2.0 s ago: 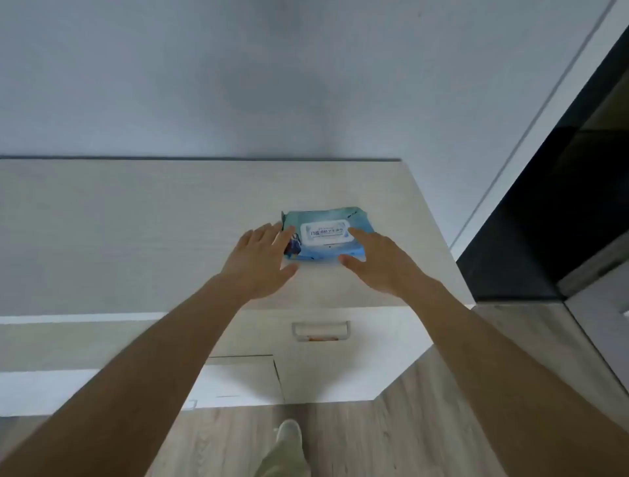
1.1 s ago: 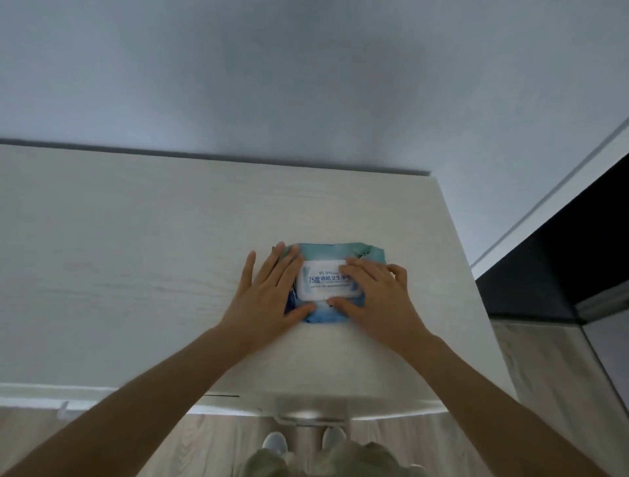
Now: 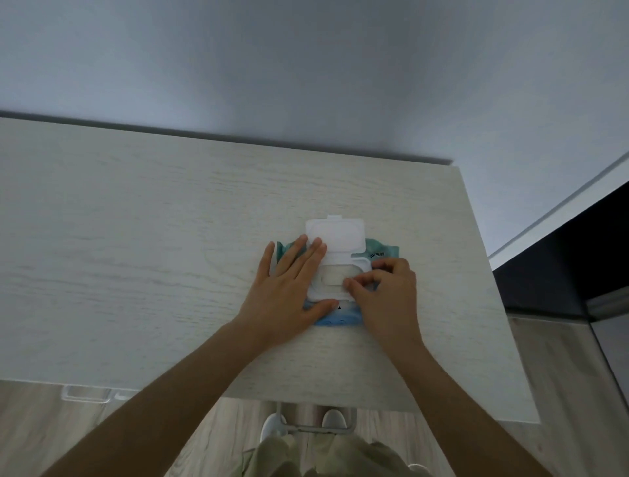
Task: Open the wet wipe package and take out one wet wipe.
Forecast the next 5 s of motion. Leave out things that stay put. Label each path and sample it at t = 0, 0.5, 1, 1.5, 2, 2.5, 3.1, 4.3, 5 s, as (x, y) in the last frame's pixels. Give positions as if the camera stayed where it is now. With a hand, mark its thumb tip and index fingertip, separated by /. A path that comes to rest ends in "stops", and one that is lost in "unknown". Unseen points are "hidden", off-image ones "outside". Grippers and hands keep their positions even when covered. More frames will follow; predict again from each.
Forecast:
white wet wipe: hidden hidden hidden (324, 280) (329, 275) (330, 272) (336, 275) (416, 253) (423, 284)
left hand: (336, 299)/(320, 237) (342, 284)/(318, 231) (318, 283)/(320, 254) (324, 290)/(319, 254) (324, 293)/(320, 255) (326, 291)/(320, 254) (326, 291)/(321, 253) (350, 294)/(346, 254) (366, 316)/(345, 297)
right hand: (344, 279)/(352, 282) (341, 262)/(341, 262) (348, 274)/(347, 265) (326, 275)/(329, 278) (340, 266)/(339, 273) (342, 265)/(333, 257) (339, 267)/(343, 254) (431, 251)/(432, 250) (447, 281)/(447, 279)

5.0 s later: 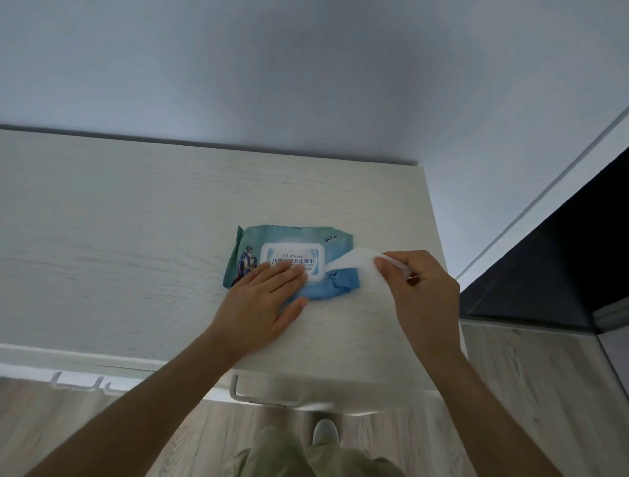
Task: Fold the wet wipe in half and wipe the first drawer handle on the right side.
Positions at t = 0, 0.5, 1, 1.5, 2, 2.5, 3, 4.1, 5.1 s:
blue wet wipe package with white flip lid: (291, 260) (281, 251) stops
white wet wipe: (362, 262) (341, 301) (351, 311) (367, 338) (365, 349) (365, 347) (364, 356) stops
left hand: (308, 291)/(301, 280) (301, 288)/(297, 259) (346, 332)/(338, 316) (359, 337)/(346, 310) (362, 338)/(348, 312) (345, 311)/(343, 300) (356, 337)/(353, 321) (343, 331)/(347, 326) (356, 344)/(361, 323)
right hand: (381, 258)/(384, 257) (364, 305)/(363, 296) (365, 317)/(362, 294) (372, 332)/(371, 307) (367, 332)/(362, 305) (373, 319)/(386, 327) (362, 346)/(351, 314) (381, 341)/(366, 326) (368, 345)/(369, 341)

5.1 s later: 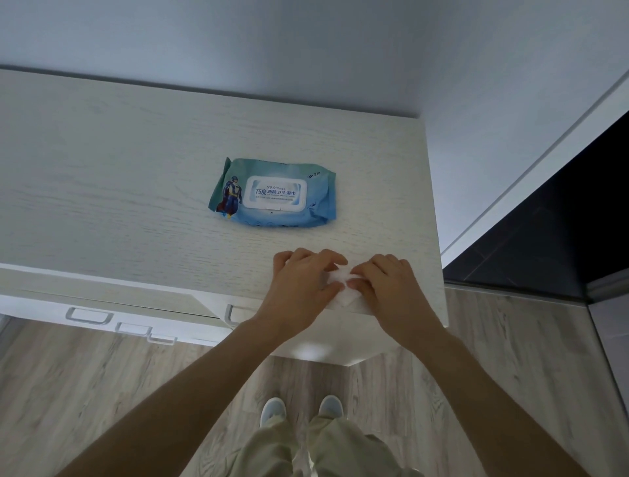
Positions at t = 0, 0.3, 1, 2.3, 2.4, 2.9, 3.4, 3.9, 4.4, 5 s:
white wet wipe: (346, 289) (351, 278) hidden (294, 337) (286, 342) (285, 333) (295, 338) (285, 333) (271, 330) (270, 331)
left hand: (341, 279)/(347, 259) (345, 269)/(336, 261) (295, 286)/(296, 274) (253, 316)/(221, 275) (259, 310)/(222, 273) (265, 306)/(213, 276) (262, 307)/(212, 285) stops
right hand: (352, 280)/(353, 277) (364, 264)/(366, 260) (335, 282)/(347, 266) (295, 336)/(293, 334) (287, 345)/(288, 339) (288, 335)/(288, 336) (296, 338)/(296, 339) (292, 335)/(289, 337) (277, 330)/(269, 328) (275, 334)/(277, 334)

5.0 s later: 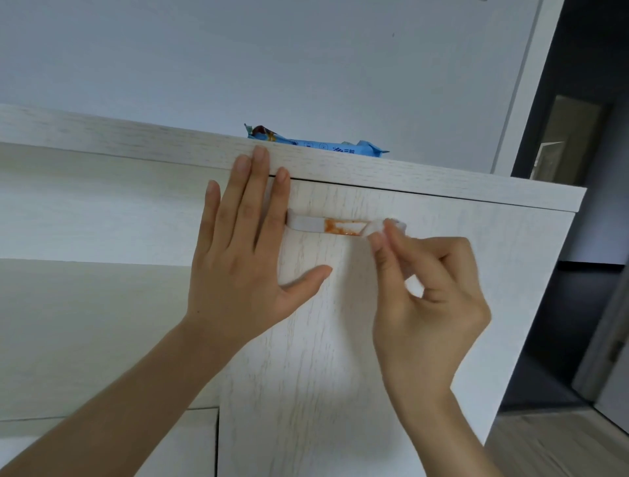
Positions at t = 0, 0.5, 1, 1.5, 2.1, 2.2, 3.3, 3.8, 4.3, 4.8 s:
white wet wipe: (374, 229) (400, 223) (364, 215) (368, 238) (357, 224) (372, 222) (336, 216) (357, 230) (317, 232) (312, 233)
left hand: (327, 245)/(270, 164) (328, 247)/(272, 165) (327, 246)/(273, 167) (327, 245)/(273, 165) (327, 247)/(273, 167) (326, 247)/(272, 166) (324, 244)/(272, 168) (321, 251)/(271, 168) (309, 247)/(264, 173) (302, 255)/(265, 175)
right hand: (383, 235)/(396, 214) (397, 223)/(409, 200) (373, 211)/(366, 196) (366, 246)/(376, 225) (369, 230)/(383, 203) (371, 229)/(384, 205) (345, 216)/(334, 202) (367, 216)/(359, 195) (331, 233)/(336, 205) (331, 235)/(336, 207)

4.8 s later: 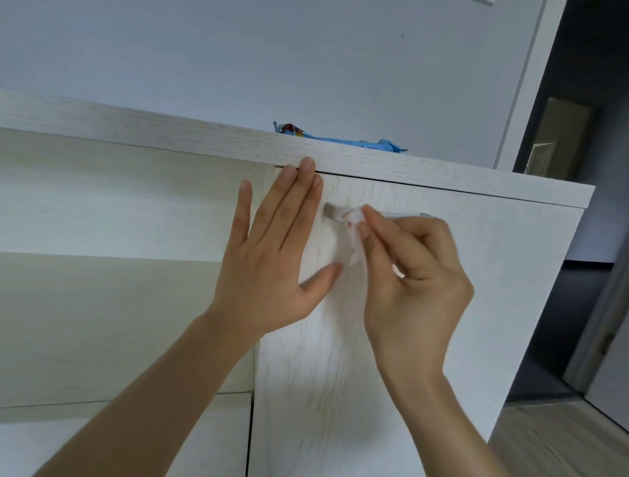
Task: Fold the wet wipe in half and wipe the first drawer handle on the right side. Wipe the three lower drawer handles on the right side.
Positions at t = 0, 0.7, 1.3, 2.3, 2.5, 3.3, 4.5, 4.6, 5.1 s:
white wet wipe: (354, 224) (362, 233) (335, 225) (426, 206) (389, 118) outside outside outside outside
left hand: (336, 247)/(305, 171) (336, 247)/(305, 171) (336, 239)/(304, 171) (329, 249)/(301, 173) (310, 236)/(305, 163) unknown
right hand: (371, 227)/(378, 201) (374, 229)/(383, 205) (346, 216)/(356, 218) (439, 193)/(437, 185) (396, 106)/(402, 95) outside outside outside outside

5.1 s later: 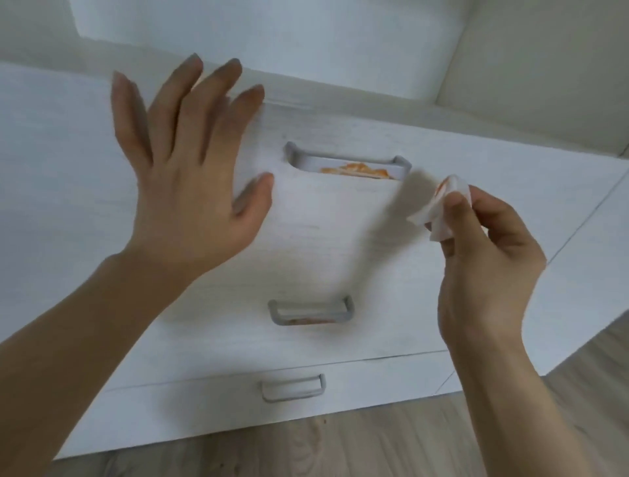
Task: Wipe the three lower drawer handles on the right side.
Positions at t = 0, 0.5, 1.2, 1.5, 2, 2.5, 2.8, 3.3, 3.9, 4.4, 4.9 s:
white wet wipe: (441, 206) (405, 177) (389, 181) (389, 182) (393, 189) (368, 178) (377, 182) (351, 180) (338, 183) (343, 184) (333, 182)
left hand: (261, 164)/(241, 93) (265, 163)/(240, 90) (275, 166)/(249, 87) (276, 166)/(250, 88) (279, 174)/(257, 89) (284, 185)/(246, 99) stops
right hand: (453, 195)/(449, 194) (418, 164)/(416, 149) (405, 176)/(412, 152) (395, 174)/(404, 152) (407, 177)/(419, 150) (372, 159)/(376, 140) (387, 159)/(398, 138) (363, 162)/(366, 140) (351, 158)/(355, 135) (360, 163)/(363, 139) (346, 158)/(348, 141)

